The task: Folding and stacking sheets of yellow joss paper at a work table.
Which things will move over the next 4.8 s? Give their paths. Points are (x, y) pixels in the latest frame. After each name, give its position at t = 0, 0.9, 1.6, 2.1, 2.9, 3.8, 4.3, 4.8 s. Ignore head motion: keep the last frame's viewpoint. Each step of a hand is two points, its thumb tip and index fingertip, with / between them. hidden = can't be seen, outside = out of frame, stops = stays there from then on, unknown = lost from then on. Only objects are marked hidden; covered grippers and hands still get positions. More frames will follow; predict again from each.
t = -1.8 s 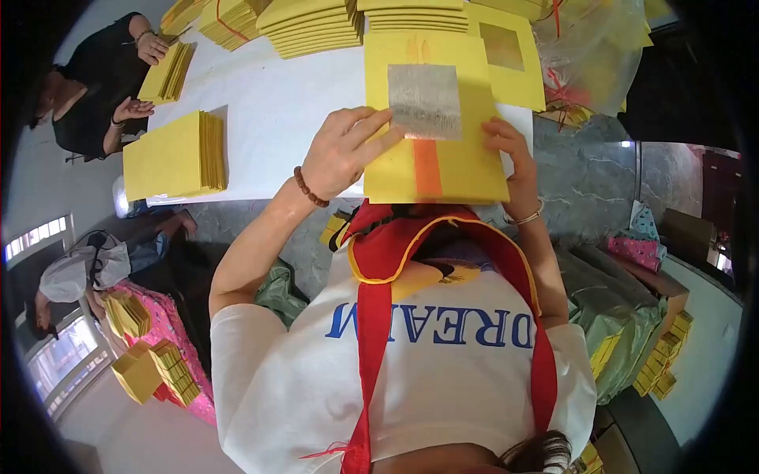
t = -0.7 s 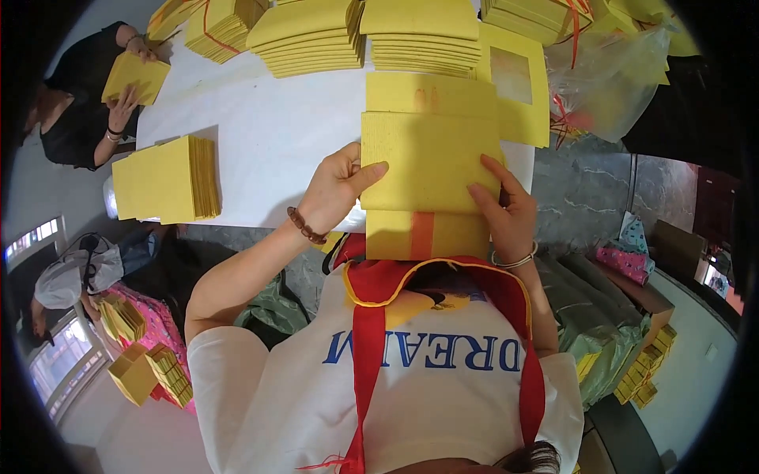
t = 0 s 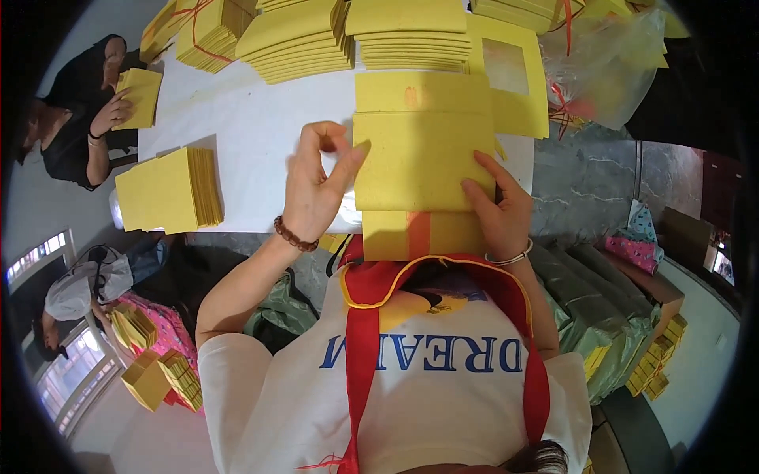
yellow joss paper sheaf with silver foil: (425, 161) (422, 161) (428, 157) (300, 120) stops
left hand: (360, 152)/(344, 134) (431, 199)/(445, 150) (421, 192)/(441, 154) (301, 140)/(306, 112) (309, 138)/(310, 111) (390, 230)/(392, 223) (388, 221)/(386, 217) (399, 247)/(409, 232)
right hand: (467, 185)/(474, 156) (434, 250)/(440, 202) (526, 207)/(518, 173) (473, 215)/(471, 197) (469, 213)/(467, 195) (510, 210)/(473, 189) (462, 225)/(466, 192) (465, 222)/(468, 196)

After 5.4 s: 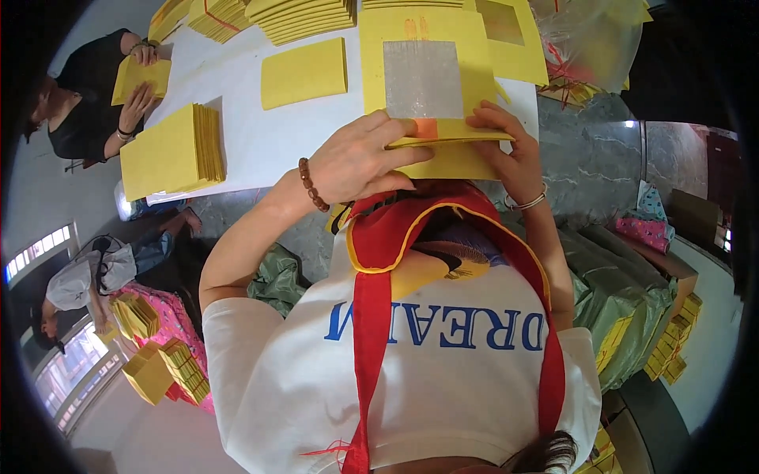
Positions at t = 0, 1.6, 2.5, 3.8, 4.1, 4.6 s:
yellow joss paper sheaf with silver foil: (427, 88) (437, 107) (432, 94) (438, 96) (437, 97) (431, 91)
left hand: (406, 183)/(429, 151) (381, 118)/(376, 120) (383, 102)/(360, 121) (438, 141)/(451, 92) (436, 148)/(454, 103) (427, 134)/(446, 96)
right hand: (477, 144)/(476, 113) (482, 149)/(477, 132) (475, 119)/(482, 90) (446, 190)/(452, 141) (444, 193)/(452, 141) (486, 141)/(480, 117)

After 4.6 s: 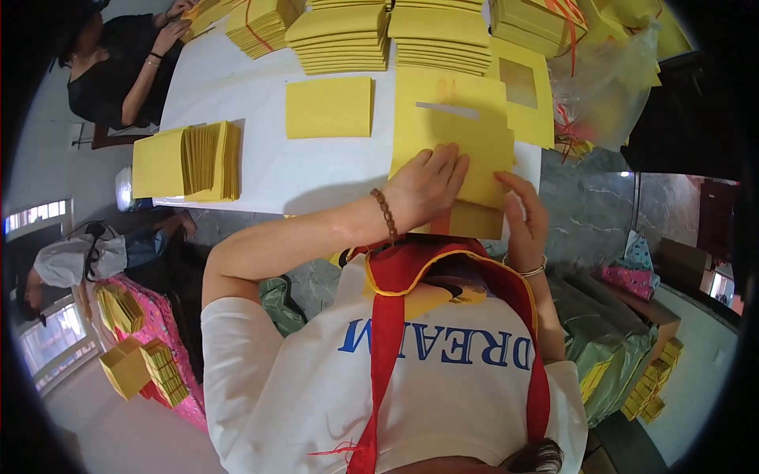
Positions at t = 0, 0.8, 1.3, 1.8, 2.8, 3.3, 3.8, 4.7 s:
yellow joss paper sheaf with silver foil: (455, 156) (331, 108) (333, 108) (330, 104) stops
left hand: (443, 191)/(465, 158) (323, 130)/(341, 103) (336, 138)/(340, 104) (346, 130)/(336, 98) (416, 212)/(419, 207) (413, 197)/(412, 198) (403, 187)/(423, 158) (409, 156)/(412, 150)
right hand: (494, 204)/(492, 181) (503, 198)/(496, 185) (496, 200)/(495, 186) (489, 200)/(491, 183) (523, 196)/(486, 196) (507, 205)/(487, 195) (484, 205)/(491, 182) (482, 172)/(494, 142)

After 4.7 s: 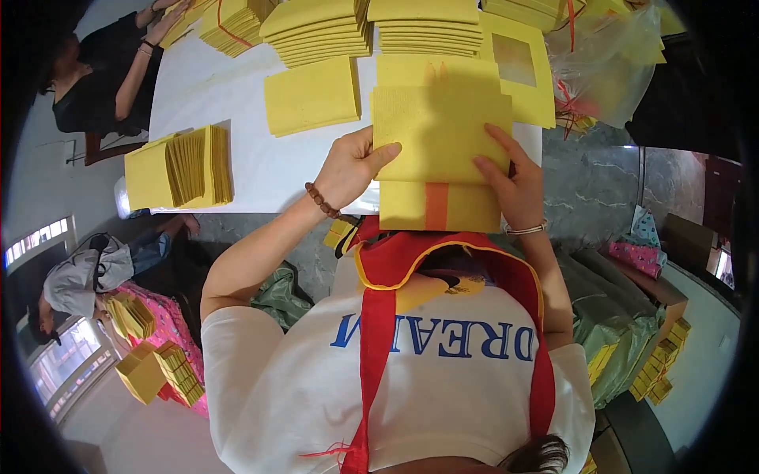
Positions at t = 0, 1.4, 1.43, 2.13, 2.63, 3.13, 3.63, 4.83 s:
yellow joss paper sheaf with silver foil: (441, 135) (437, 135) (437, 135) (438, 137) (443, 131) (304, 91) (315, 94) (313, 94)
left hand: (398, 148)/(401, 140) (445, 155)/(454, 119) (452, 158)/(461, 122) (446, 182)/(461, 137) (430, 165)/(452, 128) (296, 111)/(310, 83) (310, 127)/(323, 94) (406, 220)/(407, 207)
right hand: (478, 160)/(489, 126) (471, 153)/(478, 125) (471, 153)/(478, 125) (443, 205)/(461, 150) (550, 162)/(537, 133) (503, 174)/(492, 150) (488, 177)/(484, 154) (504, 168)/(479, 154)

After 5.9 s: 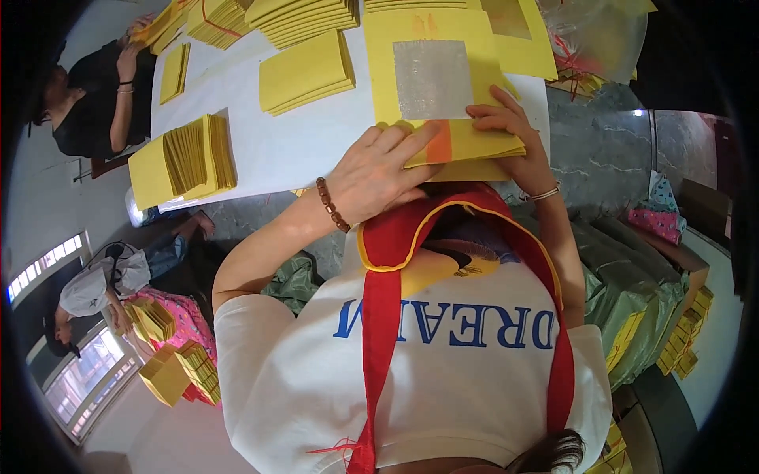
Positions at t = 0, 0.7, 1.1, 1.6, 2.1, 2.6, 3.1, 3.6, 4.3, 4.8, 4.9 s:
yellow joss paper sheaf with silver foil: (438, 90) (437, 88) (436, 84) (440, 83) (442, 95) (445, 97) (436, 76) stops
left hand: (415, 194)/(438, 164) (410, 191)/(438, 157) (408, 167)/(430, 147) (412, 187)/(422, 141) (389, 132)/(400, 101) (389, 127)/(386, 117) (386, 96)/(370, 112) (387, 82)/(370, 99) (420, 93)/(414, 55) (459, 141)/(465, 83) (460, 143)/(463, 83)
right hand: (485, 151)/(476, 126) (501, 262)/(497, 244) (506, 265)/(498, 238) (484, 135)/(485, 100) (493, 132)/(494, 116) (487, 125)/(489, 101) (479, 97)/(489, 63) (479, 90)/(488, 60) (477, 89)/(484, 64) stops

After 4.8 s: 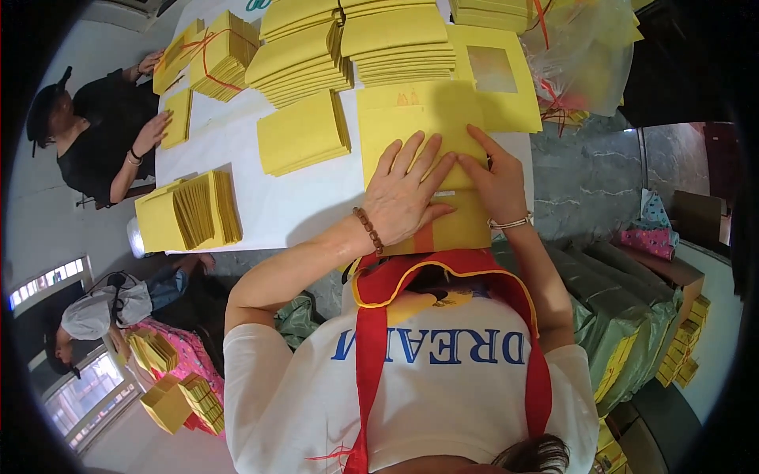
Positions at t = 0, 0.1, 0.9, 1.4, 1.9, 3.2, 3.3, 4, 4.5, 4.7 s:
yellow joss paper sheaf with silver foil: (425, 147) (424, 148) (426, 151) (424, 154) (341, 116) (298, 126) (298, 125) (303, 146) stops
left hand: (446, 209)/(451, 154) (447, 211)/(450, 155) (414, 173)/(415, 127) (433, 195)/(436, 145) (321, 142)/(332, 110) (299, 164)/(305, 123) (302, 164)/(308, 123) (400, 245)/(406, 232) (397, 231)/(395, 228) (396, 228)/(395, 226)
right hand: (463, 158)/(469, 127) (462, 158)/(468, 129) (441, 222)/(437, 183) (507, 163)/(487, 140) (523, 173)/(513, 156) (474, 197)/(475, 178) (472, 198)/(473, 179) (491, 181)/(475, 187) (498, 177)/(474, 187) (500, 178)/(473, 185)

